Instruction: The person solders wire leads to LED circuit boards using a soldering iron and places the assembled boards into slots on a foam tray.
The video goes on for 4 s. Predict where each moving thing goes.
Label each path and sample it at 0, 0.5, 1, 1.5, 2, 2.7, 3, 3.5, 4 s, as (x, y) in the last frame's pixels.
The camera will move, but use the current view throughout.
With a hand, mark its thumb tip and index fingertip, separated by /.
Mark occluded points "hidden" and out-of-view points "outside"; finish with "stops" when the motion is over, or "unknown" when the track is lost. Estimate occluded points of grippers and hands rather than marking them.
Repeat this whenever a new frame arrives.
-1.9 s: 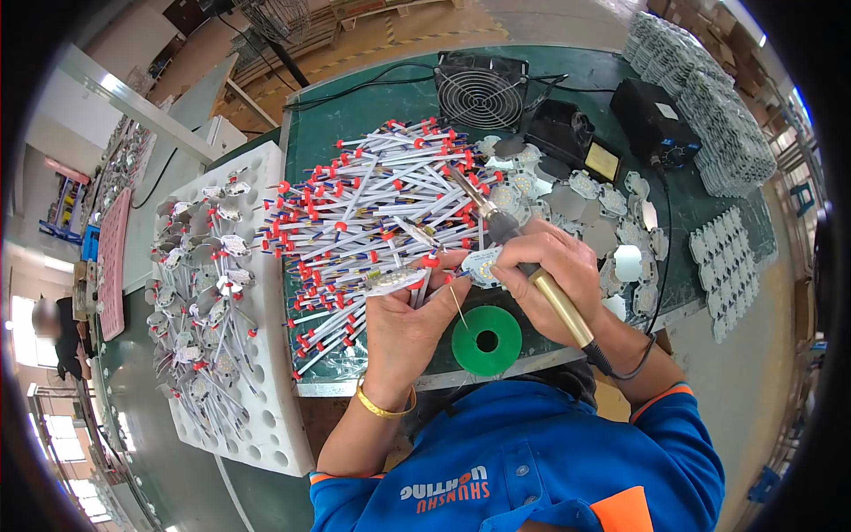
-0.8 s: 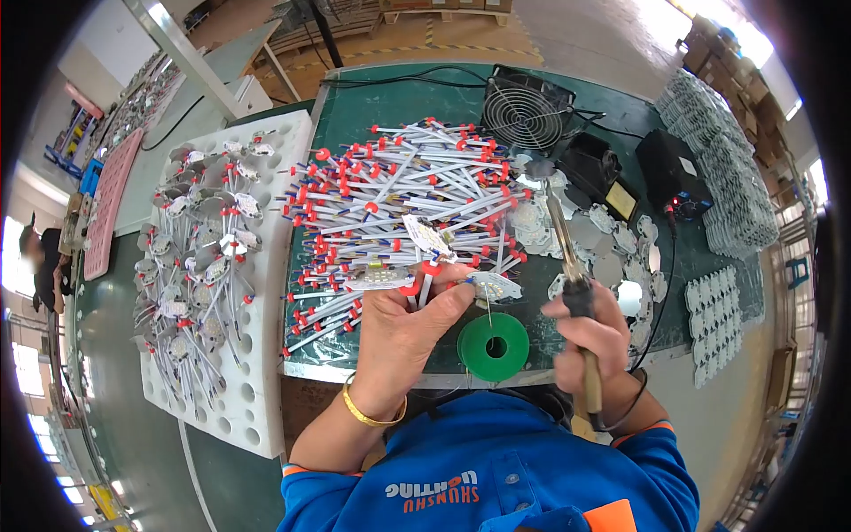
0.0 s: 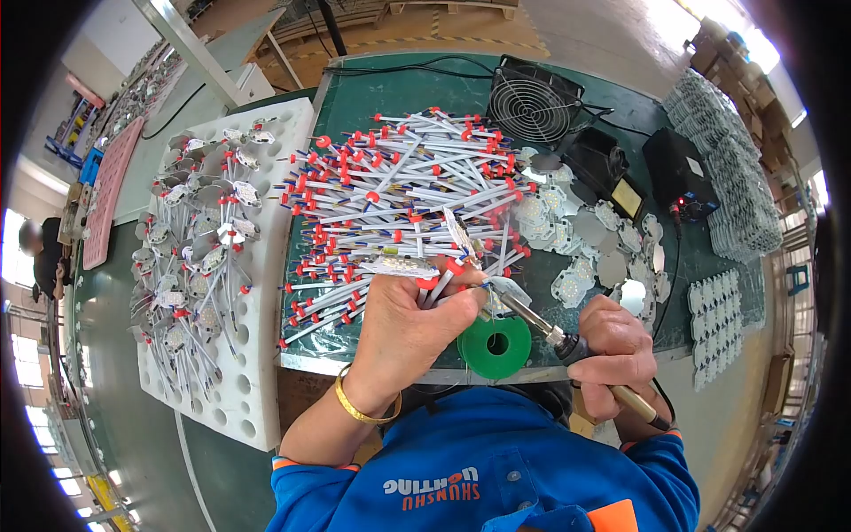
soldering iron with gold handle: (577, 352) (562, 355) (570, 301) (565, 288) (588, 254) (578, 277) (574, 295) (573, 289) (618, 228)
bunch of wire leads with LED boards: (432, 269) (430, 265) (445, 261) (458, 263) (468, 258) (448, 267) (449, 285) (347, 232) (431, 243)
white LED circuit board: (505, 291) (502, 288) (512, 294) (532, 317) (480, 245) hidden hidden hidden hidden
white LED circuit board: (572, 286) (572, 286) hidden hidden hidden (564, 287) (564, 288) (573, 277) (587, 261)
left hand: (478, 291)/(480, 273) (471, 289)/(473, 278) (484, 285)/(489, 275) (503, 297)/(504, 292) (434, 232)/(472, 267) (463, 286)/(456, 275) (459, 291)/(463, 275) (362, 222)/(366, 207) (462, 237)/(464, 224)
right hand: (580, 369)/(573, 371) (562, 373)/(553, 375) (552, 337)/(556, 322) (541, 317)/(562, 302) (559, 269)/(573, 257) (568, 307)/(573, 282) (567, 307)/(572, 286) (565, 302)/(566, 286) (573, 262)/(608, 244)

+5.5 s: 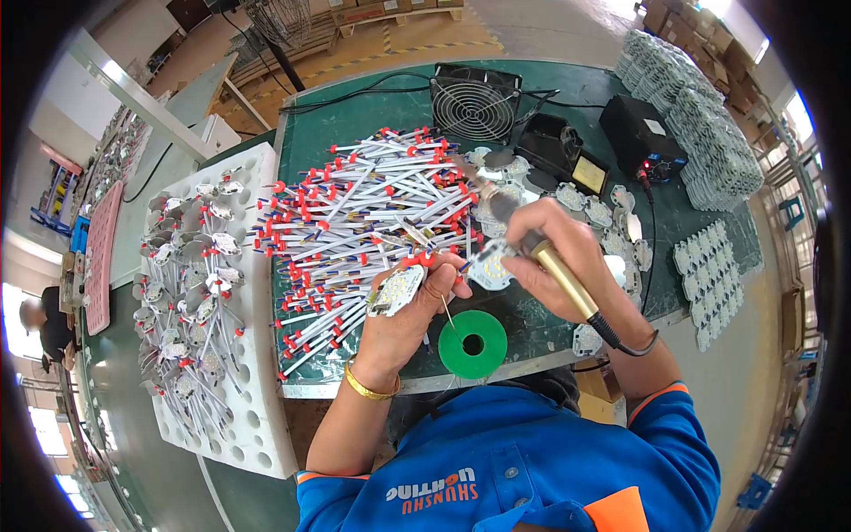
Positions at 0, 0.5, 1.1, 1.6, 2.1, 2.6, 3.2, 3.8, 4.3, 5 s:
soldering iron with gold handle: (521, 229) (525, 216) (507, 246) (525, 221) (517, 225) (546, 233) (551, 359) (534, 354) (524, 354) (512, 247)
bunch of wire leads with LED boards: (412, 275) (411, 267) (411, 266) (403, 272) (408, 272) (377, 278) (376, 305) (375, 307) (372, 302) (424, 296)
white LED circuit board: (491, 266) (479, 240) (465, 270) (480, 241) (472, 247) (436, 247) (435, 265) (437, 268) (430, 264) (484, 278)
left hand: (449, 266)/(460, 263) (447, 272)/(462, 267) (446, 272)/(455, 271) (458, 274)/(451, 254) (458, 272)/(451, 271) (429, 280)/(416, 270) (433, 298)/(423, 300) (430, 299)/(429, 307) (427, 297)/(421, 302) (473, 305)/(463, 293)
right hand: (510, 263)/(519, 236) (493, 249)/(518, 218) (484, 277)/(499, 263) (495, 252)/(523, 222) (490, 259)/(509, 231) (509, 282)/(529, 252) (556, 383)/(546, 376) (540, 373)/(530, 369) (526, 368)/(516, 368) (493, 277)/(503, 256)

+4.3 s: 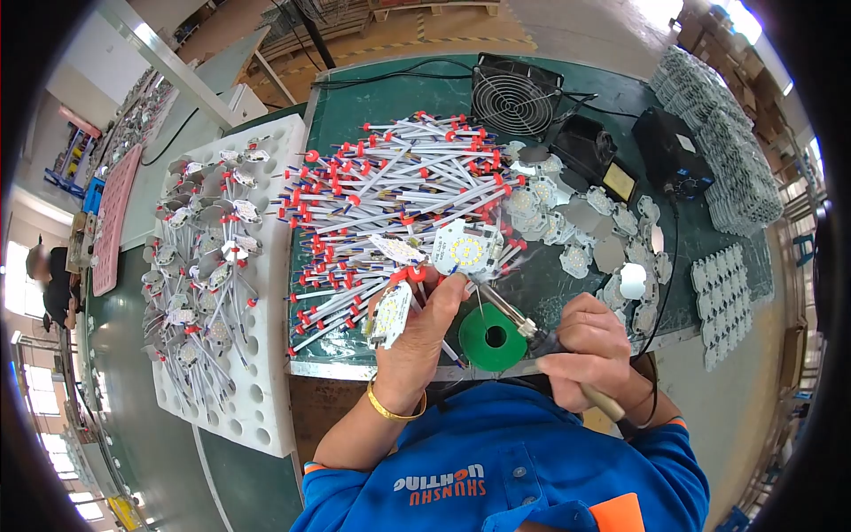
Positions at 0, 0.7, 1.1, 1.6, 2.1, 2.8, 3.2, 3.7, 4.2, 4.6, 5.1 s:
soldering iron with gold handle: (551, 350) (550, 241) (552, 262) (555, 273) (567, 290) (564, 355) (562, 357) (571, 350) (538, 278) (552, 283) (541, 276)
bunch of wire leads with LED boards: (403, 282) (454, 282) (433, 272) (421, 281) (407, 298) (409, 301) (409, 299) (410, 293) (434, 285) (430, 278) (443, 274)
white LED circuit board: (467, 249) (517, 269) (515, 277) (512, 280) (490, 294) (500, 298) (498, 298) (496, 297) (515, 299) (523, 312) (507, 305)
left hand: (461, 282)/(453, 287) (503, 296)/(493, 283) (486, 293)/(481, 269) (476, 292)/(481, 274) (459, 296)/(460, 282) (467, 308)/(468, 291) (464, 309)/(465, 289) (467, 300)/(466, 284) (489, 304)/(490, 282) (487, 299)/(487, 290) (488, 287)/(491, 278)
right hand: (549, 365)/(543, 363) (527, 269)/(542, 249) (526, 282)/(540, 277) (513, 291)/(541, 290) (537, 340)/(556, 310) (572, 384)/(565, 371) (567, 372)/(556, 376) (575, 361)/(564, 365) (518, 299)/(532, 285) (530, 313)/(545, 291) (516, 299)/(538, 281)

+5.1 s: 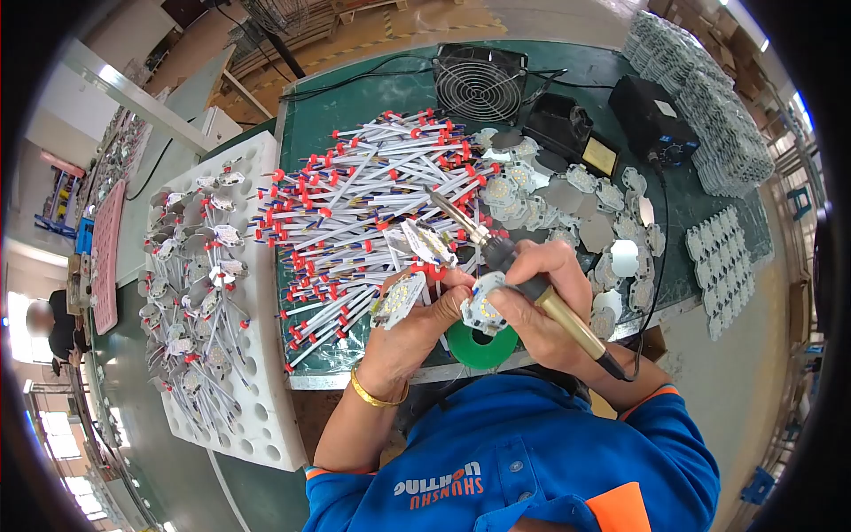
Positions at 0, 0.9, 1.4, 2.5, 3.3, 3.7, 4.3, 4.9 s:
soldering iron with gold handle: (516, 270) (620, 309) (610, 311) (619, 303) (624, 284) (631, 287) (626, 290) (549, 215)
bunch of wire leads with LED boards: (418, 278) (363, 289) (354, 293) (467, 178) (357, 261) (373, 264) (402, 268) (411, 259)
white LED circuit board: (485, 303) (348, 268) hidden hidden hidden hidden hidden hidden
white LED circuit board: hidden (598, 305) (598, 305) (598, 305) (598, 305) (598, 305) (592, 300) (495, 244)
left hand: (465, 286)/(468, 276) (343, 307)/(351, 297) (372, 285)/(390, 267) (464, 194)/(467, 168) (368, 252)/(391, 225) (390, 256)/(399, 229) (425, 264)/(434, 253) (450, 271)/(460, 267)
right hand: (492, 296)/(513, 276) (605, 338)/(612, 322) (598, 336)/(600, 322) (595, 330)/(611, 313) (594, 311)/(612, 290) (600, 311)/(621, 291) (601, 306)/(613, 301) (511, 247)/(534, 235)

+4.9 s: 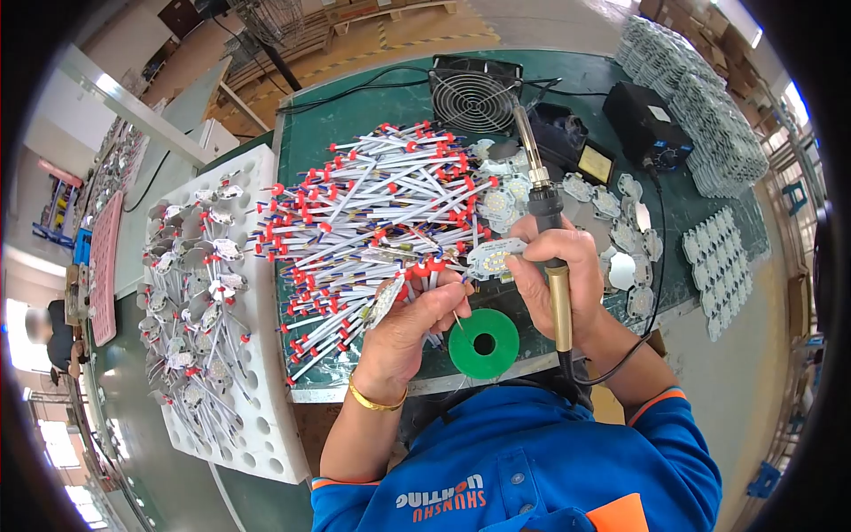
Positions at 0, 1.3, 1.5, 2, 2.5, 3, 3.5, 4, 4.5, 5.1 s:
soldering iron with gold handle: (548, 226) (507, 302) (541, 236) (512, 227) (496, 223) (531, 213) (570, 370) (545, 372) (531, 367) (556, 289)
bunch of wire leads with LED boards: (412, 273) (415, 274) (406, 275) (396, 286) (397, 282) (390, 294) (391, 320) (385, 321) (382, 317) (399, 305)
white LED circuit board: (496, 257) (500, 263) (501, 264) (482, 266) (477, 262) (452, 272) (453, 285) (454, 286) (447, 280) (457, 278)
left hand: (451, 284)/(460, 279) (458, 274)/(465, 273) (453, 284)/(456, 281) (456, 289)/(442, 269) (458, 285)/(444, 277) (438, 298)/(423, 290) (443, 312)/(429, 310) (446, 315)/(431, 304) (437, 307)/(422, 308) (449, 305)/(442, 307)
right hand: (511, 259)/(534, 247) (508, 328)/(498, 326) (514, 285)/(512, 269) (492, 262)/(505, 240) (486, 266)/(493, 242) (498, 286)/(511, 244) (577, 431)/(565, 384) (550, 388)/(539, 389) (540, 379)/(529, 380) (557, 336)/(553, 300)

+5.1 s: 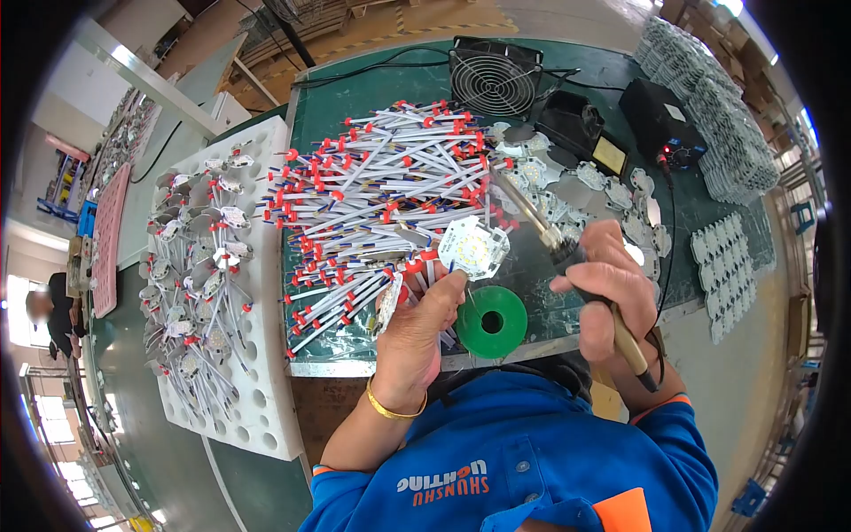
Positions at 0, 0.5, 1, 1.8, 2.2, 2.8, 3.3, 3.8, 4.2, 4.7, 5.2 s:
soldering iron with gold handle: (572, 263) (525, 220) (518, 226) (527, 256) (555, 271) (568, 353) (555, 350) (562, 299) (526, 273) (526, 264) (532, 254)
bunch of wire leads with LED boards: (410, 274) (409, 257) (403, 248) (411, 270) (396, 279) (401, 302) (397, 298) (405, 284) (410, 280) (403, 270) (424, 264)
white LED circuit board: (472, 247) (487, 250) (480, 243) (495, 267) (481, 274) (489, 295) (486, 292) (487, 288) (492, 289) (491, 292) (492, 284)
left hand: (461, 277)/(453, 279) (463, 263)/(458, 248) (447, 253)/(452, 234) (468, 275)/(468, 261) (450, 282)/(453, 269) (456, 306)/(457, 293) (453, 303)/(456, 292) (453, 290)/(455, 286) (459, 295)/(464, 279) (455, 289)/(454, 268) (460, 284)/(463, 274)
right hand: (571, 312)/(568, 274) (509, 244)/(514, 228) (496, 241)/(507, 236) (503, 274)/(516, 269) (528, 317)/(543, 288) (569, 371)/(561, 374) (555, 364)/(545, 371) (555, 333)/(552, 314) (506, 293)/(516, 278) (509, 291)/(520, 272) (511, 283)/(527, 262)

